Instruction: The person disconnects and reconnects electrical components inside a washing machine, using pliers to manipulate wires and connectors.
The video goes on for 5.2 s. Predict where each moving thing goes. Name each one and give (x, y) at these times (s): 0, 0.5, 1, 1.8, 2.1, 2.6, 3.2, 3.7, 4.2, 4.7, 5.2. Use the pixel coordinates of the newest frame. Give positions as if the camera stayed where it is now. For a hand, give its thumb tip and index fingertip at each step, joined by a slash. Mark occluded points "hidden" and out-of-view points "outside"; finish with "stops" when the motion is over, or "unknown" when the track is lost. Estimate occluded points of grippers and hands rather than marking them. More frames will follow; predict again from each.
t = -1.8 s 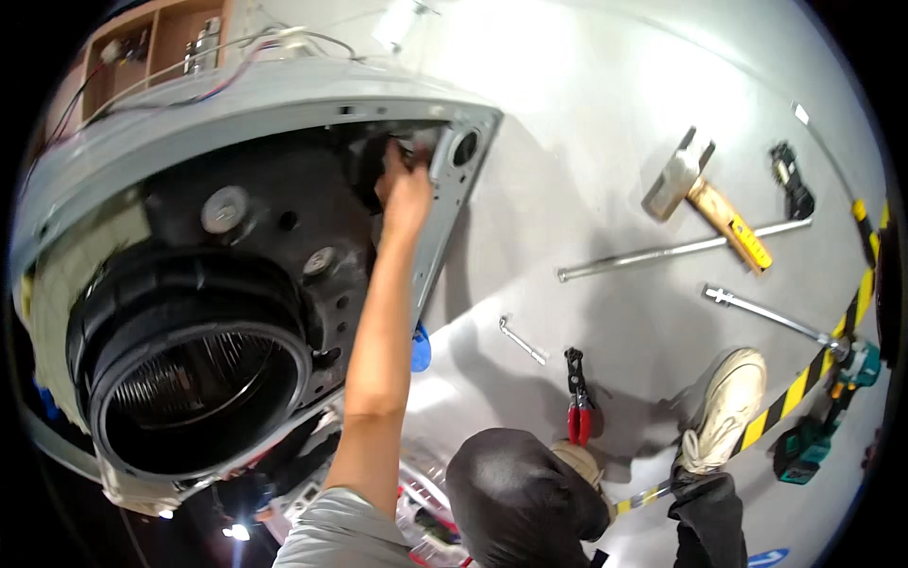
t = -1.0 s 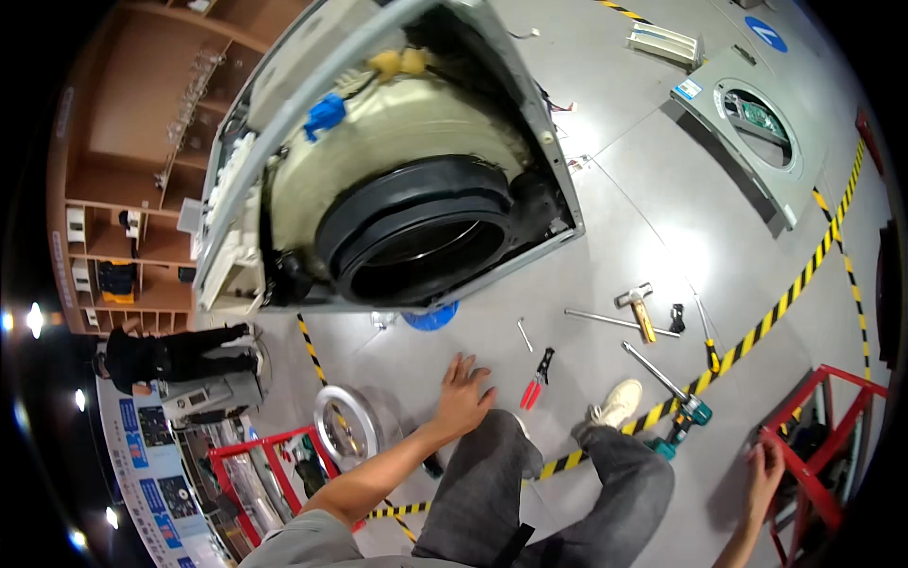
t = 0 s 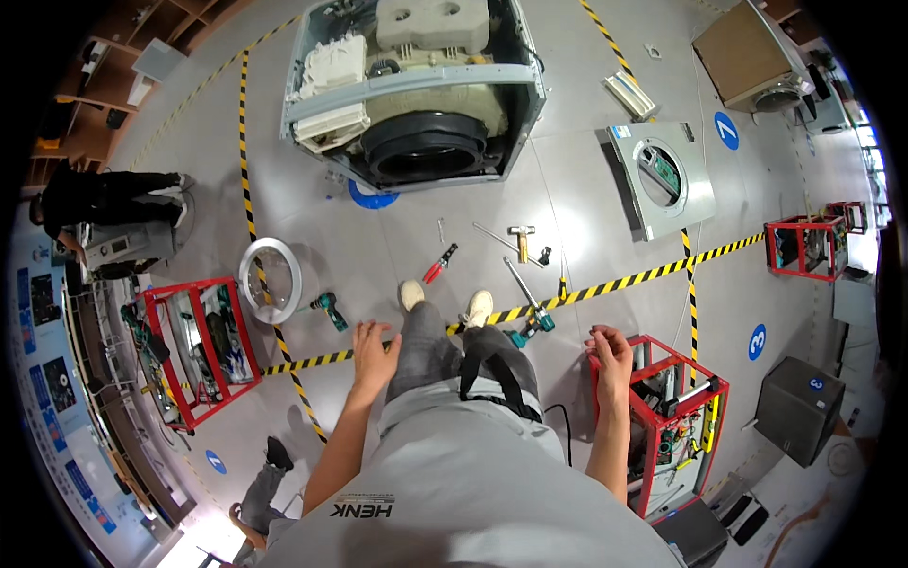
blue pressure sensor: (441, 74) (441, 74) (441, 74) (441, 73) (434, 68) (451, 58) (474, 65) (471, 72) (477, 69) hidden hidden
black hose with foam sleeve: (480, 65) (480, 65) (480, 65) (480, 65) (479, 65) (495, 69) (494, 66) (492, 68) (492, 67) stops
left hand: (396, 338)/(386, 327) (377, 253)/(370, 243) (423, 80)/(421, 74) (442, 83)/(447, 74) (437, 78)/(440, 68) (464, 49)/(465, 58) (472, 50)/(481, 61) (479, 56)/(487, 66) (482, 54)/(494, 62) (489, 63)/(498, 60) (491, 62)/(497, 62)
right hand: (596, 334)/(592, 329) (579, 274)/(577, 272) (501, 239)/(502, 242) (516, 164)/(520, 164) (491, 67)/(488, 57) (493, 59)/(492, 59) (491, 58)/(493, 58) (495, 65)/(495, 61) (494, 63)/(504, 64) (502, 64)/(508, 69) (498, 59)/(503, 63)

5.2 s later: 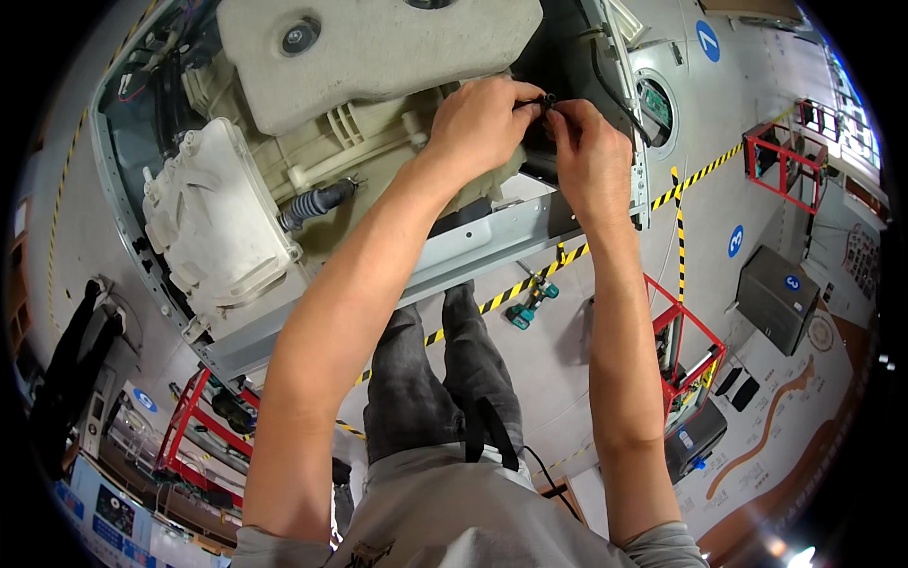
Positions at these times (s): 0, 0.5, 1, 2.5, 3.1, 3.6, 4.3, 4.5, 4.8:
blue pressure sensor: hidden hidden hidden (389, 52) (330, 316) (338, 544) (413, 534) (374, 532) (288, 490)
black hose with foam sleeve: (533, 102) (533, 108) (513, 101) hidden hidden hidden hidden hidden (509, 131)
left hand: (532, 110)/(536, 97) (536, 111)/(538, 97) (508, 108)/(502, 91) (426, 34)/(430, 32) (384, 38)/(370, 42) (327, 553)/(328, 534) (389, 533)/(395, 528) (348, 529)/(354, 524) (262, 482)/(273, 482)
right hand: (553, 112)/(557, 114) (552, 116)/(558, 117) (654, 296)/(655, 293) (499, 447)/(494, 445) (603, 439)/(597, 437) (604, 409)/(602, 408) (549, 389)/(549, 379) (486, 415)/(484, 400) (352, 436)/(350, 420)

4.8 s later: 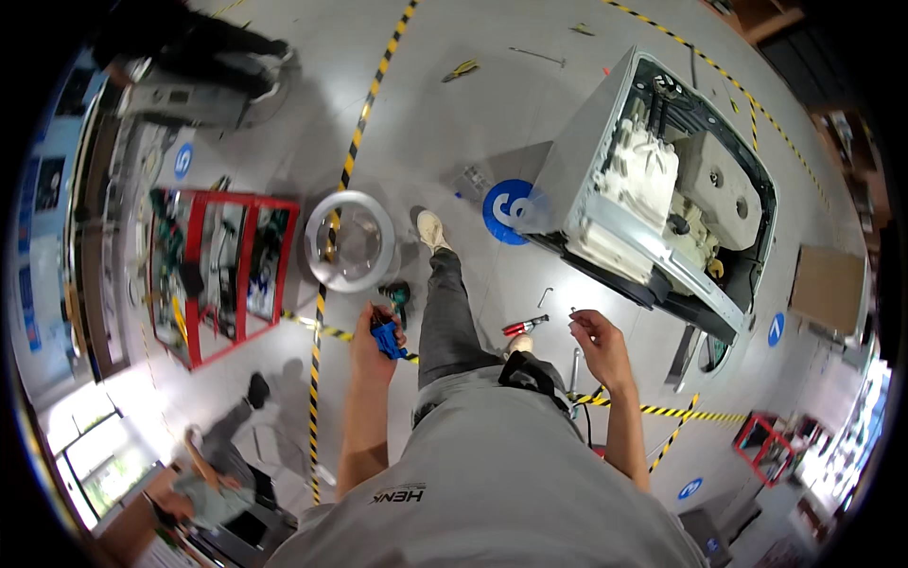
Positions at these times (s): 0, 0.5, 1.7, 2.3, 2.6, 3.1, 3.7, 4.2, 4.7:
blue pressure sensor: (384, 335) (353, 88) (408, 66) (448, 14) (457, 82) (585, 204) hidden hidden hidden
yellow and black pliers: (461, 70) (461, 70) (459, 69) (449, 107) (404, 263) (478, 454) (647, 446) (748, 337) (743, 298)
left hand: (366, 304)/(382, 314) (352, 70)/(360, 75) (403, 61)/(411, 60) (481, 6)/(468, 17) (500, 84)/(474, 87) (626, 212)/(617, 218) (709, 265)/(714, 264) (722, 272)/(712, 269) (722, 272)/(717, 271)
right hand: (573, 328)/(573, 320) (487, 172)/(490, 174) (456, 82)/(461, 86) (414, 107)/(424, 115) (368, 239)/(396, 246) (451, 432)/(474, 431) (619, 450)/(637, 438) (738, 374)/(750, 349) (739, 332)/(748, 314)

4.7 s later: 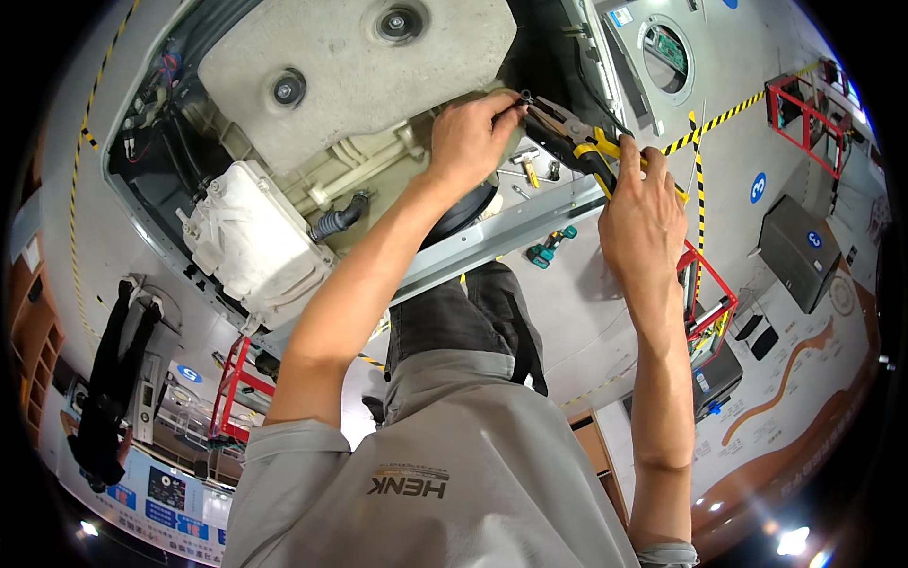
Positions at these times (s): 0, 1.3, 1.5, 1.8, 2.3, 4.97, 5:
yellow and black pliers: (590, 146) (581, 151) (578, 152) (580, 150) (581, 151) (467, 102) (469, 102)
black hose with foam sleeve: (514, 99) (511, 101) (512, 101) (512, 100) (513, 100) (466, 134) (468, 134)
left hand: (522, 110)/(518, 104) (516, 114)/(514, 105) (516, 115)/(513, 106) (519, 115)/(516, 105) (516, 115)/(512, 105) (449, 129)/(452, 132) (450, 130)/(451, 132)
right hand: (628, 196)/(632, 145) (619, 188)/(621, 157) (617, 194)/(617, 163) (615, 192)/(614, 160) (624, 185)/(619, 158) (484, 139)/(464, 107) (486, 139)/(466, 108)

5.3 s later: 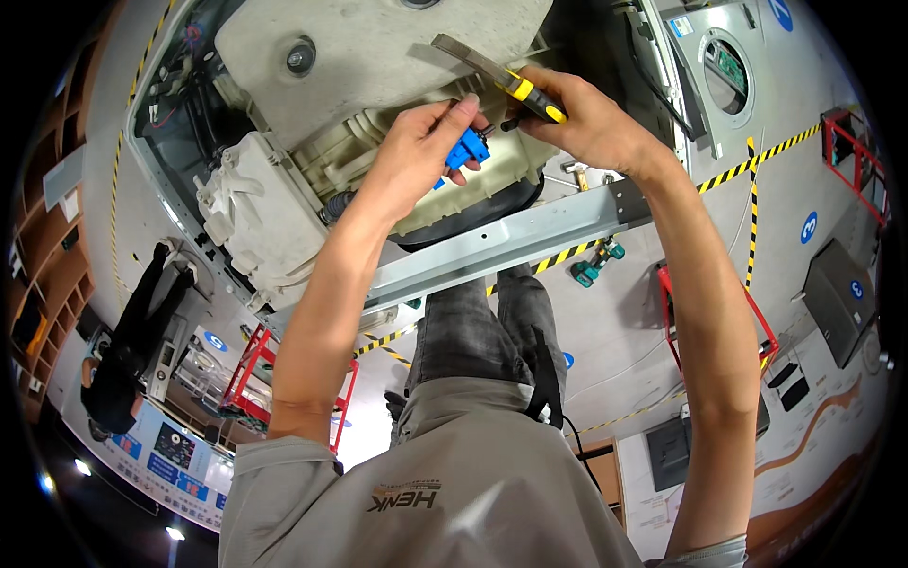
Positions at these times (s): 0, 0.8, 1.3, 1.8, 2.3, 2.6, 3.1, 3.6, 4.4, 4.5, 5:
blue pressure sensor: (465, 152) (476, 146) (485, 146) (493, 146) (492, 147) (482, 149) (479, 145) (491, 126) (488, 161) (481, 170) (493, 145)
yellow and black pliers: (512, 85) (503, 83) (502, 84) (501, 83) (497, 85) (545, 71) (557, 55) (564, 65) (650, 64) (691, 95) (654, 182)
black hose with foam sleeve: (509, 122) (504, 129) (511, 130) (516, 134) (520, 133) (527, 109) (523, 112) (538, 116) (543, 105) (545, 107) (543, 97)
left hand: (478, 102)/(486, 132) (496, 104)/(489, 130) (500, 105)/(492, 130) (494, 93)/(499, 130) (495, 97)/(497, 124) (512, 107)/(507, 126) (507, 102)/(510, 123) (525, 83)/(521, 110) (533, 124)/(521, 141) (530, 136)/(516, 144) (523, 103)/(531, 119)
right hand: (526, 126)/(505, 92) (530, 127)/(506, 95) (531, 128)/(511, 102) (530, 130)/(512, 100) (535, 128)/(507, 90) (562, 115)/(556, 79) (537, 97)/(537, 80) (543, 122)/(542, 99) (616, 92)/(609, 66) (654, 87)/(646, 81) (674, 233)/(672, 218)

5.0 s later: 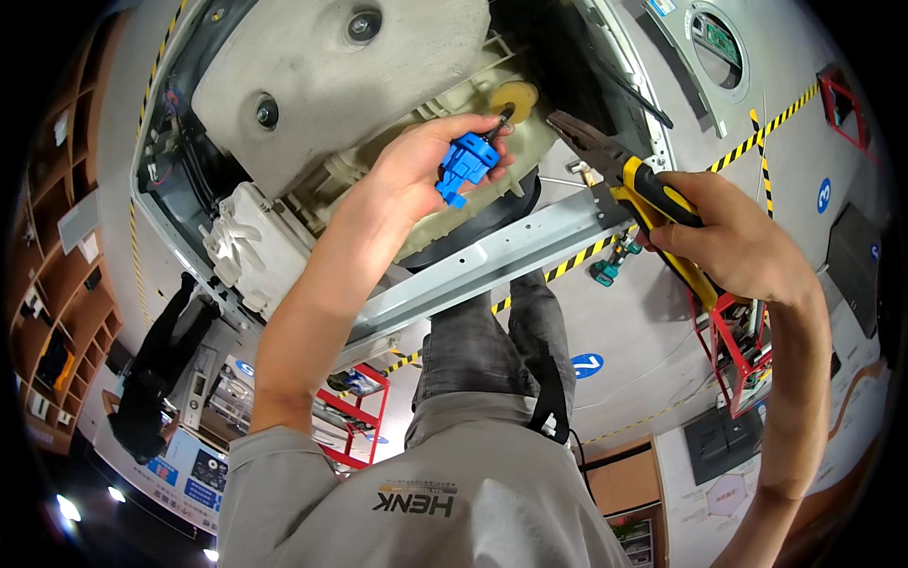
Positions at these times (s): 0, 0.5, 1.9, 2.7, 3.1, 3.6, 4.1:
blue pressure sensor: (467, 166) (478, 160) (474, 168) (478, 171) (481, 172) (485, 165) (486, 164)
yellow and black pliers: (633, 180) (605, 169) (590, 151) (597, 149) (591, 152) (589, 159) (594, 163)
small metal hose clamp: (506, 114) (506, 110) (507, 119) (512, 134) (508, 138) (501, 128) (506, 124)
left hand: (489, 119)/(502, 133) (488, 110)/(507, 125) (496, 104)/(509, 126) (507, 107)/(515, 133) (515, 112)/(522, 134) (505, 99)/(515, 120) (504, 96)/(514, 115)
right hand: (659, 233)/(659, 215) (639, 216)/(634, 209) (626, 191)/(639, 181) (631, 183)/(646, 176) (635, 184)/(649, 171) (618, 204)/(639, 201) (610, 207)/(631, 197)

